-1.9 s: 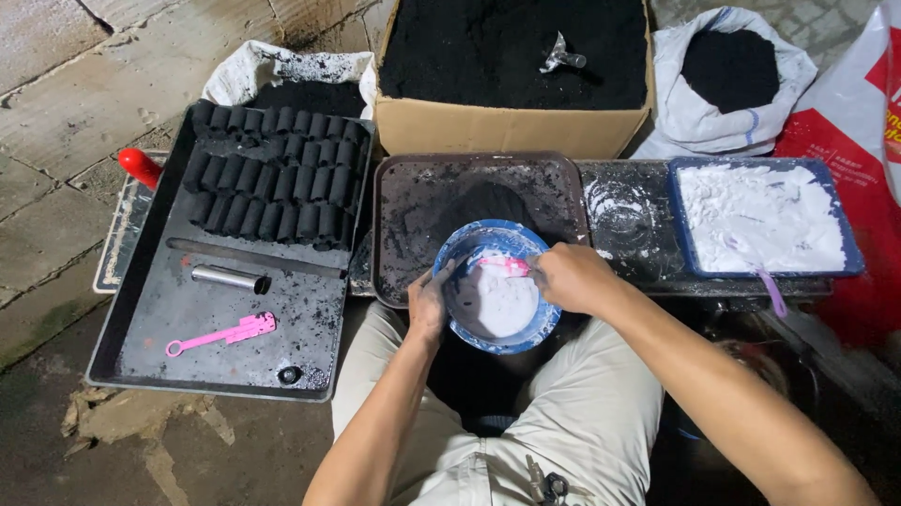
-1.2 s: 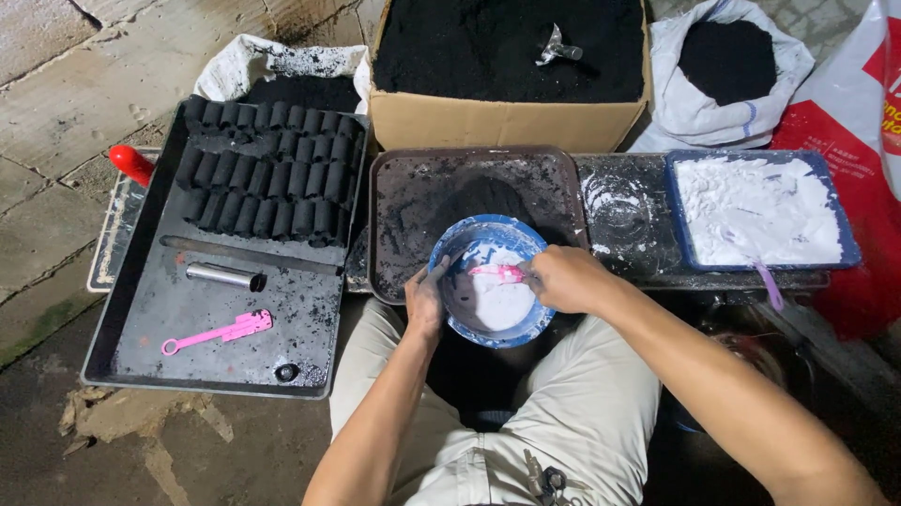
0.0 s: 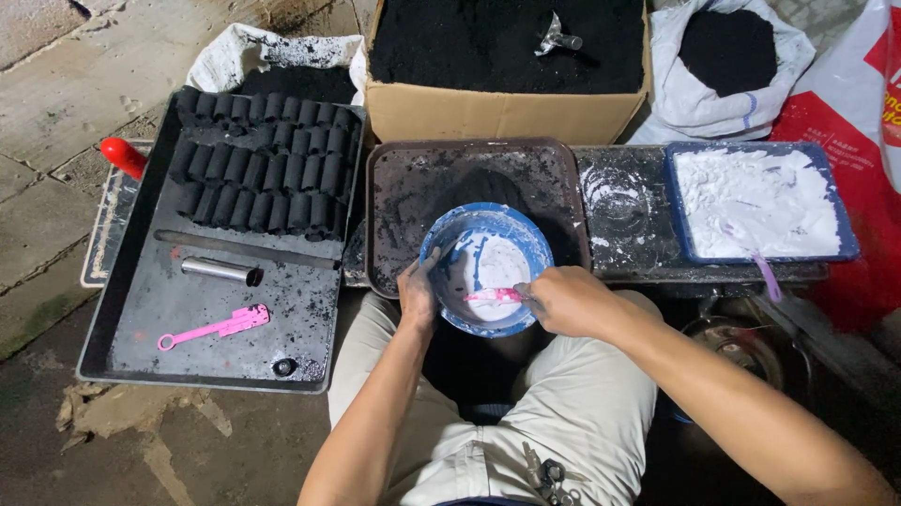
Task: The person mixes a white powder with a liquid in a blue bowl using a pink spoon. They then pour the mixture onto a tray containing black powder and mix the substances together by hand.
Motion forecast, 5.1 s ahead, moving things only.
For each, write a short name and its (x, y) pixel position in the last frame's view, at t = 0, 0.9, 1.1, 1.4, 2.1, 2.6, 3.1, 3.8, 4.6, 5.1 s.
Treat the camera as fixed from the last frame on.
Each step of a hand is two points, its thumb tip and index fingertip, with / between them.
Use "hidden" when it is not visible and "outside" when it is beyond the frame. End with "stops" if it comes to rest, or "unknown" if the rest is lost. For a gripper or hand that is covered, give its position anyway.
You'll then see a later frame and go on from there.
pink plastic spoon: (507, 295) (515, 239) (513, 231) (501, 253) (494, 285) (511, 288) (526, 238) (524, 262) (515, 231) (524, 250)
left hand: (454, 246)/(454, 244) (451, 247)/(455, 246) (453, 246)/(457, 245) (457, 251)/(457, 247) (461, 247)/(463, 251) (452, 253)/(456, 249) (448, 260)/(455, 262) (450, 262)/(450, 261) (450, 268)/(457, 263) (454, 281)/(459, 275)
right hand: (532, 308)/(539, 308) (536, 265)/(535, 257) (537, 254)/(536, 248) (524, 274)/(525, 271) (522, 301)/(522, 298) (527, 303)/(523, 295) (551, 261)/(545, 245) (555, 286)/(558, 282) (546, 251)/(539, 237) (558, 267)/(559, 265)

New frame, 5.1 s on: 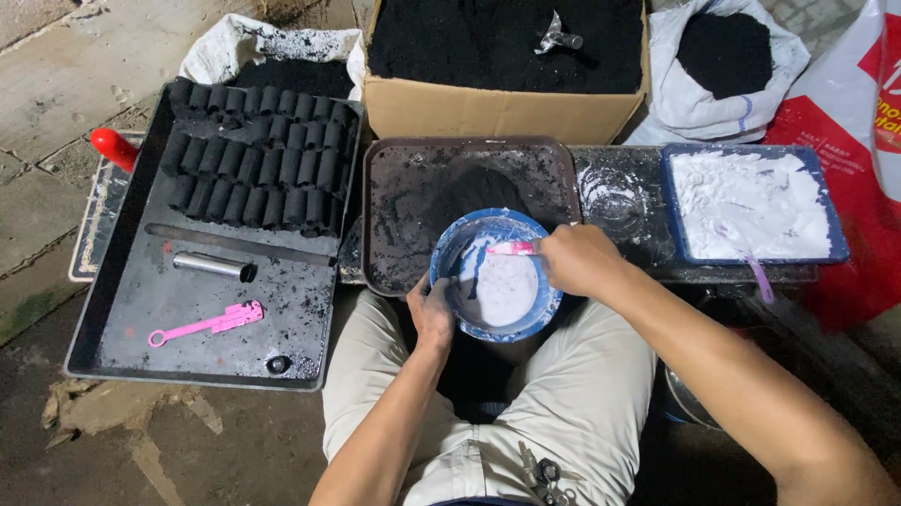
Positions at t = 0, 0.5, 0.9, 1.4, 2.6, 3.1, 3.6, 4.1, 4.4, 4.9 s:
round blue bowl: (496, 274) (493, 270) (491, 267) (488, 263) (481, 264) (481, 259) (482, 236) (478, 241) (484, 243) (490, 249)
pink plastic spoon: (521, 249) (526, 257) (526, 266) (522, 278) (495, 293) (487, 288) (510, 270) (526, 254) (527, 234) (523, 221)
left hand: (450, 279)/(456, 274) (449, 274)/(458, 267) (446, 269)/(457, 268) (441, 268)/(454, 265) (430, 268)/(447, 267) (434, 260)/(443, 259) (429, 248)/(441, 253) (430, 254)/(438, 247) (434, 255)/(442, 247) (441, 262)/(450, 266)
right hand: (555, 266)/(556, 265) (559, 277)/(566, 279) (554, 284)/(568, 288) (549, 292)/(562, 302) (513, 307)/(507, 297) (503, 307)/(498, 295) (534, 293)/(523, 280) (549, 273)/(546, 261) (555, 265)/(553, 255) (554, 240)/(555, 236)

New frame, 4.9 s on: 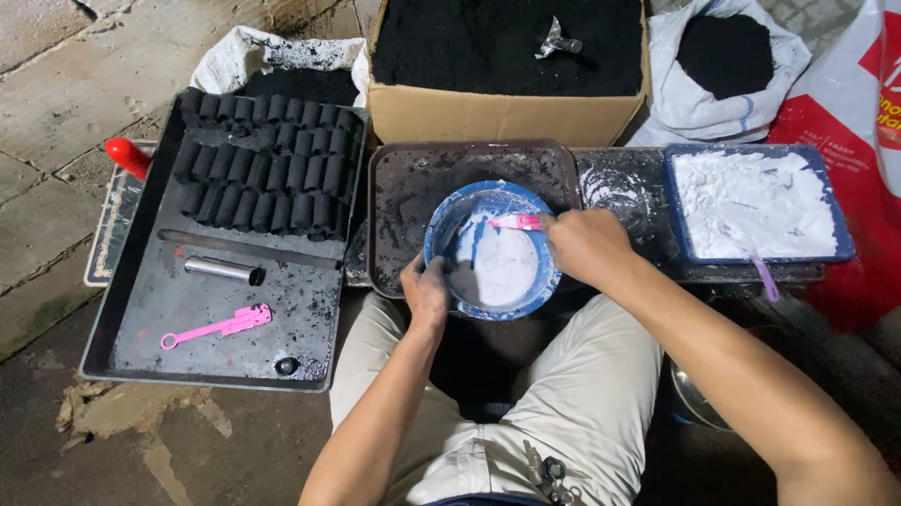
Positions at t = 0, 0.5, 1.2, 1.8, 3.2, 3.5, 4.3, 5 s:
round blue bowl: (493, 250) (497, 258) (498, 263) (495, 268) (482, 266) (484, 269) (483, 254) (476, 241)
pink plastic spoon: (525, 222) (536, 243) (543, 267) (535, 282) (492, 298) (485, 298) (496, 281) (504, 260)
left hand: (445, 263)/(453, 268) (446, 271)/(455, 274) (447, 272)/(451, 257) (445, 268)/(454, 260) (429, 267)/(437, 258) (438, 261)/(433, 251) (443, 244)/(434, 239) (439, 236)/(431, 225)
right hand: (555, 241)/(556, 236) (572, 262)/(571, 262) (571, 273)/(583, 279) (553, 295)/(562, 294) (502, 306)/(505, 302) (497, 305)/(503, 304) (503, 293)/(510, 304) (524, 280)/(523, 273)

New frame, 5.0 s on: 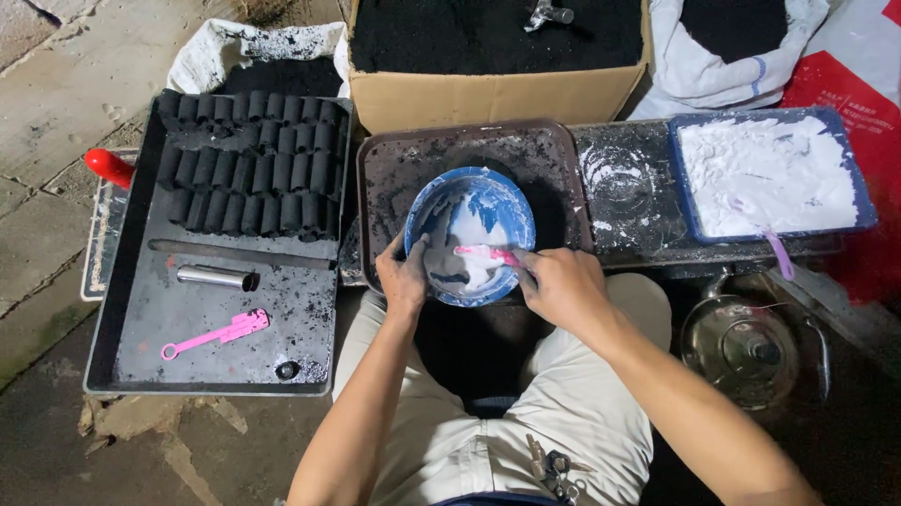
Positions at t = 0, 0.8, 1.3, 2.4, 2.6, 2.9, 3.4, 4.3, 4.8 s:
round blue bowl: (469, 236) (474, 218) (463, 199) (473, 161) (486, 157) (491, 148) (486, 147) (483, 153) (479, 160)
pink plastic spoon: (498, 256) (496, 223) (485, 197) (495, 172) (507, 164) (497, 155) (477, 155) (479, 195) (491, 151)
left hand: (430, 234)/(422, 222) (427, 214)/(420, 194) (419, 199)/(410, 166) (422, 158)/(419, 118) (433, 156)/(432, 114) (444, 144)/(444, 107) (439, 143)/(439, 106) (439, 143)/(439, 116) (441, 153)/(434, 119)
right hand: (520, 276)/(519, 268) (525, 239)/(516, 231) (516, 217)/(508, 208) (522, 188)/(522, 190) (532, 182)/(534, 184) (523, 176)/(523, 175) (508, 169)/(504, 173) (512, 207)/(512, 211) (518, 175)/(513, 168)

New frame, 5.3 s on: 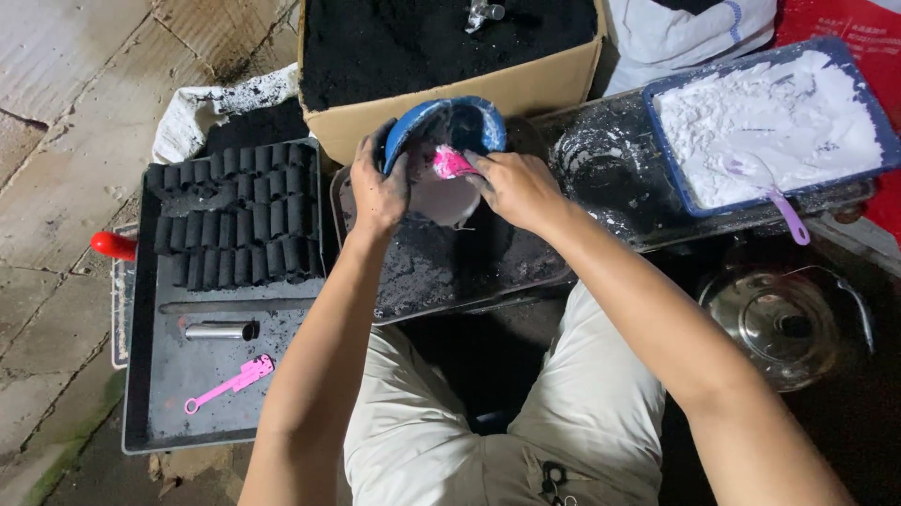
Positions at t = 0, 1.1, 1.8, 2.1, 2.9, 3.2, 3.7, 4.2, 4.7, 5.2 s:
round blue bowl: (443, 157) (437, 152) (436, 154) (438, 153) (440, 154) (438, 155) (429, 152) (420, 155) (417, 154) (411, 158)
pink plastic spoon: (455, 164) (445, 187) (443, 151) (445, 159) (444, 173) (446, 185) (451, 152) (452, 154) (447, 172) (442, 166)
left hand: (404, 152)/(390, 120) (398, 131)/(386, 117) (394, 137)/(383, 125) (398, 135)/(387, 125) (404, 135)/(388, 121) (403, 134)/(386, 115) (393, 136)/(374, 116) (384, 138)/(364, 119) (389, 137)/(365, 116) (385, 144)/(360, 121)
right hand: (466, 183)/(477, 178) (472, 200)/(480, 202) (468, 176)/(475, 171) (467, 181)/(476, 176) (475, 194)/(477, 192) (475, 209)/(480, 203) (475, 177)/(481, 168) (478, 177)/(484, 170) (472, 203)/(480, 201) (464, 194)/(462, 186)

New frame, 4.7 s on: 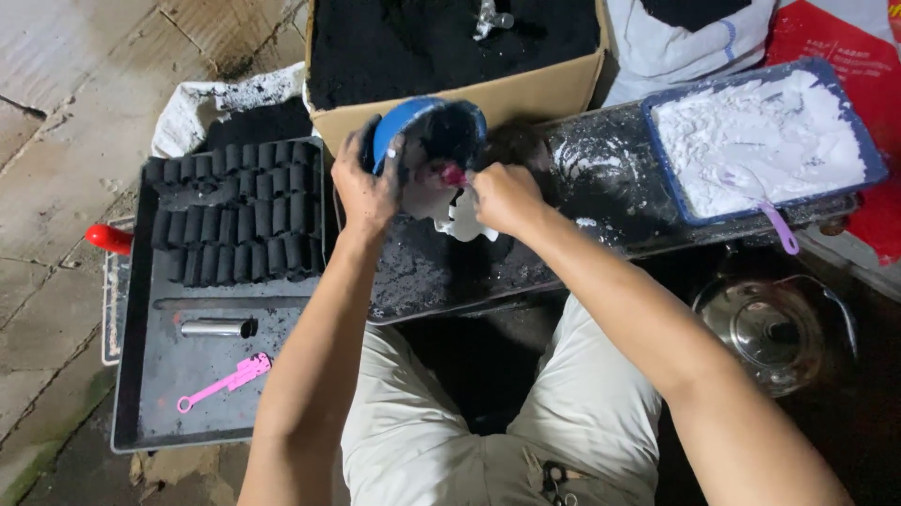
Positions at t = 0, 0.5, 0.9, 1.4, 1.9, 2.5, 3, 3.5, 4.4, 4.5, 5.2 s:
pink plastic spoon: (452, 174) (451, 167) (446, 157) (446, 161) (445, 168) (446, 172) (447, 179) (455, 151) (453, 167) (452, 170) (443, 154)
left hand: (401, 136)/(377, 115) (397, 143)/(372, 120) (391, 143)/(372, 123) (395, 146)/(372, 120) (397, 143)/(376, 118) (397, 135)/(378, 112) (406, 138)/(382, 110) (393, 134)/(374, 111) (414, 125)/(387, 98) stops
right hand: (476, 206)/(484, 203) (473, 195)/(470, 187) (471, 183)/(470, 171) (471, 194)/(468, 179) (465, 201)/(477, 193) (466, 205)/(478, 201) (471, 208)/(480, 202) (485, 172)/(485, 167) (480, 197)/(487, 187) (480, 201)/(486, 188) (461, 169)/(459, 161)

